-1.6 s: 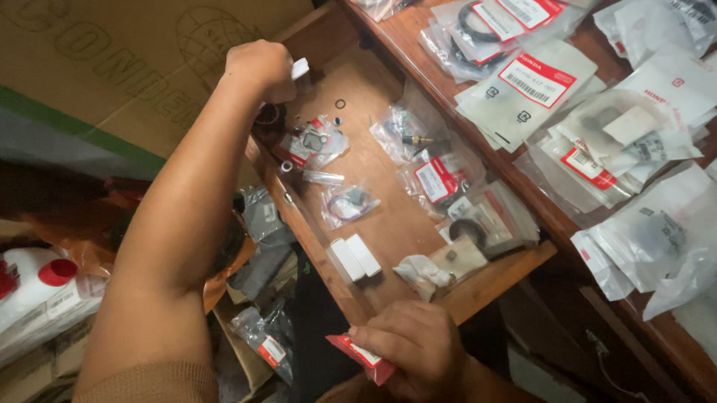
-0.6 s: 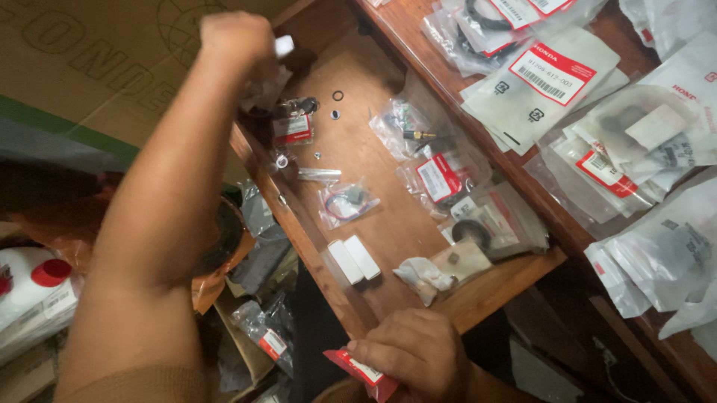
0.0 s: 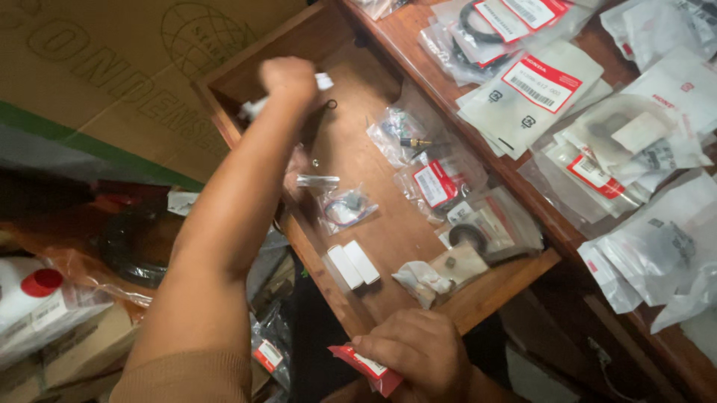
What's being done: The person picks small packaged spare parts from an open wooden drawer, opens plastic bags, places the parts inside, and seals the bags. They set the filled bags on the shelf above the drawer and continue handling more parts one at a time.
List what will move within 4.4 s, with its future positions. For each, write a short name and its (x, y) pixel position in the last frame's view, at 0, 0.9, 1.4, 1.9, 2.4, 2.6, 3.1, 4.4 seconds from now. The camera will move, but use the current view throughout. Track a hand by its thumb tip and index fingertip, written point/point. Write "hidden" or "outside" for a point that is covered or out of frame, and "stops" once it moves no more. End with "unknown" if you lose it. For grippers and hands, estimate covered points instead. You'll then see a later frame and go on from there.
bunch of pink-red plastic bags: (367, 367) (366, 368) (367, 363) (349, 358) (349, 358) (349, 360) hidden (375, 365)
long white plastic packet: (289, 95) (301, 61) (363, 64) (331, 9) (329, 15) (313, 79) (349, 113) (349, 113)
small clear parts bag with red label: hidden hidden hidden hidden hidden (333, 101) (374, 139) (374, 139)
left hand: (309, 96)/(303, 84) (291, 86)/(279, 71) (362, 47)/(354, 49) (338, 40)/(316, 27) (317, 29)/(308, 22) (331, 74)/(317, 67) (345, 68)/(350, 57) (260, 103)/(257, 99)
right hand: (364, 374)/(361, 342) (364, 381)/(360, 342) (365, 363)/(361, 342) (368, 359)/(365, 345) (367, 358)/(369, 345) (364, 359)/(365, 348) (365, 358)/(365, 346) (372, 370)/(368, 343)

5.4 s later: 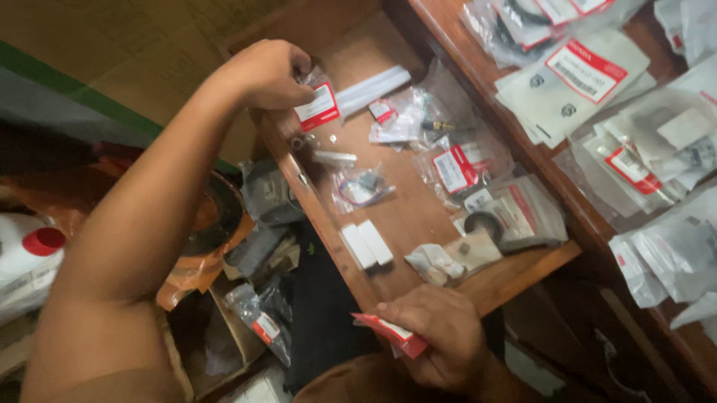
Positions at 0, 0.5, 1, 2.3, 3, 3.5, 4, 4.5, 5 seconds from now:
bunch of pink-red plastic bags: (393, 334) (470, 227) (474, 203) (475, 217) (529, 259) (465, 227) (475, 203) (479, 196) (507, 214)
Honda parts bag with red barcode label: (316, 105) (416, 201) (454, 242) (486, 223) (537, 272) (469, 233) (474, 207) (478, 200) (502, 228)
small clear bag of white parts: hidden (360, 161) (378, 199) hidden (377, 208) (375, 199) (378, 190) (407, 207) (467, 220)
left hand: (302, 99)/(296, 83) (391, 190)/(385, 177) (415, 231)/(408, 211) (428, 244)/(446, 204) (370, 198)/(391, 166) (360, 192)/(379, 153) (386, 198)/(379, 183) (434, 209)/(426, 186) (475, 204)/(461, 180)
right hand: (385, 333)/(387, 311) (490, 221)/(474, 189) (472, 202)/(459, 178) (485, 204)/(480, 172) (566, 211)/(525, 224) (481, 220)/(478, 193) (484, 207)/(494, 173) (485, 204)/(501, 173) (497, 217)/(487, 194)

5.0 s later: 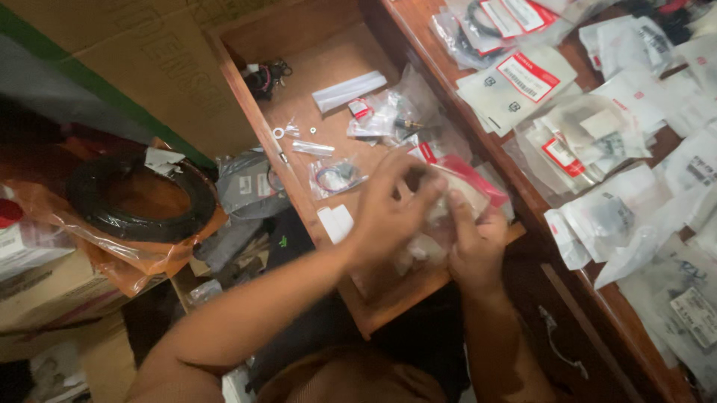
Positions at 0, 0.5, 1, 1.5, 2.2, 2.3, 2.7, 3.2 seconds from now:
bunch of pink-red plastic bags: (465, 196) (470, 210) (467, 210) (471, 202) (491, 206) stops
Honda parts bag with red barcode label: (459, 199) (463, 208) (461, 206) (462, 198) (483, 204) stops
small clear bag of white parts: (431, 199) (449, 208) (445, 207) (448, 201) (474, 204) stops
small narrow clear packet: (313, 148) (315, 151) (317, 154) (332, 122) hidden hidden hidden hidden
small white rectangular box: (345, 221) (345, 221) (345, 221) (345, 221) (355, 239) (361, 247) (387, 268) (387, 264)
small white rectangular box: (330, 225) (330, 225) (330, 225) (330, 225) (342, 244) (347, 253) (370, 280) (364, 277)
left hand: (438, 184)/(427, 164) (306, 148)/(310, 135) (318, 146)/(318, 139) (362, 131)/(360, 123) (335, 235)/(339, 223) (343, 256)/(349, 234) (357, 262)/(365, 257) (380, 231)/(377, 221)
right hand: (456, 198)/(449, 179) (476, 199)/(464, 191) (473, 200)/(463, 189) (475, 194)/(467, 181) (502, 200)/(498, 184) (501, 199)/(496, 184) stops

